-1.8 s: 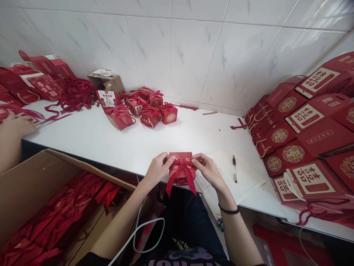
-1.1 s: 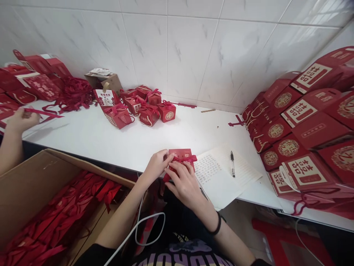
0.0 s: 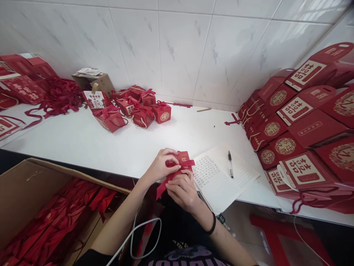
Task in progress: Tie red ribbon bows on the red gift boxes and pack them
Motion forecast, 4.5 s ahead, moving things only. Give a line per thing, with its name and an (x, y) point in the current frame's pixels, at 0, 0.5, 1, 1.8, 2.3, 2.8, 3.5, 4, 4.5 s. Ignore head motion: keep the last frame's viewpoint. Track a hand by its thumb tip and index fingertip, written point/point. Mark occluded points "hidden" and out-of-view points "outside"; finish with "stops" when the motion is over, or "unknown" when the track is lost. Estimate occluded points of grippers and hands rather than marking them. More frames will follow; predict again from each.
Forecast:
left hand: (179, 166)/(178, 166) (180, 165)/(179, 166) (180, 166)/(179, 166) (173, 163)/(172, 156) (169, 160)/(169, 164) (165, 161)/(165, 161) (165, 162)/(167, 163) (163, 158)/(165, 159) (185, 186)/(189, 161)
right hand: (168, 186)/(165, 188) (164, 191)/(163, 195) (188, 177)/(190, 188) (202, 162)/(201, 172) (188, 157)/(190, 166) (189, 157)/(190, 167) (189, 158)/(190, 167) (193, 159)/(194, 169) (227, 160)/(233, 157)

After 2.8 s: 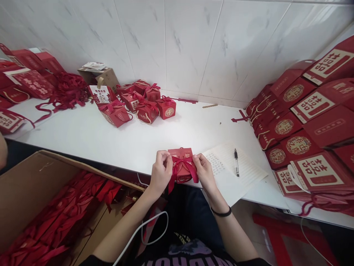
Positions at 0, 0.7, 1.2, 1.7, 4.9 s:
red gift box with ribbon bow: (181, 164) (181, 165) (181, 165) (185, 166) (86, 214)
pen with black cap: (237, 163) (237, 163) (237, 163) (236, 156) (258, 165)
left hand: (170, 157)/(169, 157) (170, 158)/(171, 159) (168, 154)/(169, 155) (189, 182)/(194, 158) (98, 203)/(93, 202)
right hand: (194, 154)/(194, 164) (194, 155)/(195, 164) (197, 156)/(198, 166) (233, 158)/(239, 155) (250, 156)/(261, 160)

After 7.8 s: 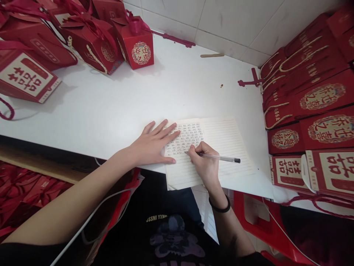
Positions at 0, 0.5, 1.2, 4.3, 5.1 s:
red gift box with double-happiness label: (21, 73) (21, 73) (21, 73) (53, 225) (58, 223)

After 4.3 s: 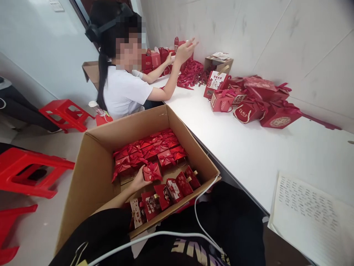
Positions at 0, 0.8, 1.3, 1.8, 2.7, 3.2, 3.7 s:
red gift box with double-happiness label: (152, 172) (154, 172) (156, 160) hidden hidden hidden hidden
left hand: (152, 181)/(146, 165) (154, 178)/(152, 166) (159, 163)/(156, 155) (296, 190)/(304, 187) (287, 198)/(299, 181) (285, 199)/(298, 180) (285, 200)/(299, 181)

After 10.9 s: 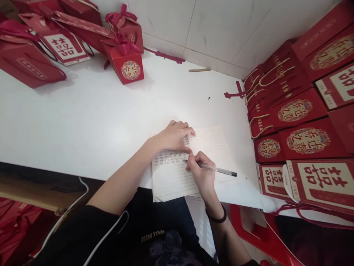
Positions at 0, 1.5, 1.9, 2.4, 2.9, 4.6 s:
red gift box with round gold emblem: (128, 64) (128, 64) (128, 64) (126, 68) (120, 83) outside
pen with black cap: (212, 168) (214, 171) (202, 167) (210, 168) (218, 169) hidden
left hand: (192, 151)/(193, 138) (188, 144)/(190, 137) (152, 103)/(151, 90) (131, 59)/(95, 35) (115, 95)/(101, 57) outside

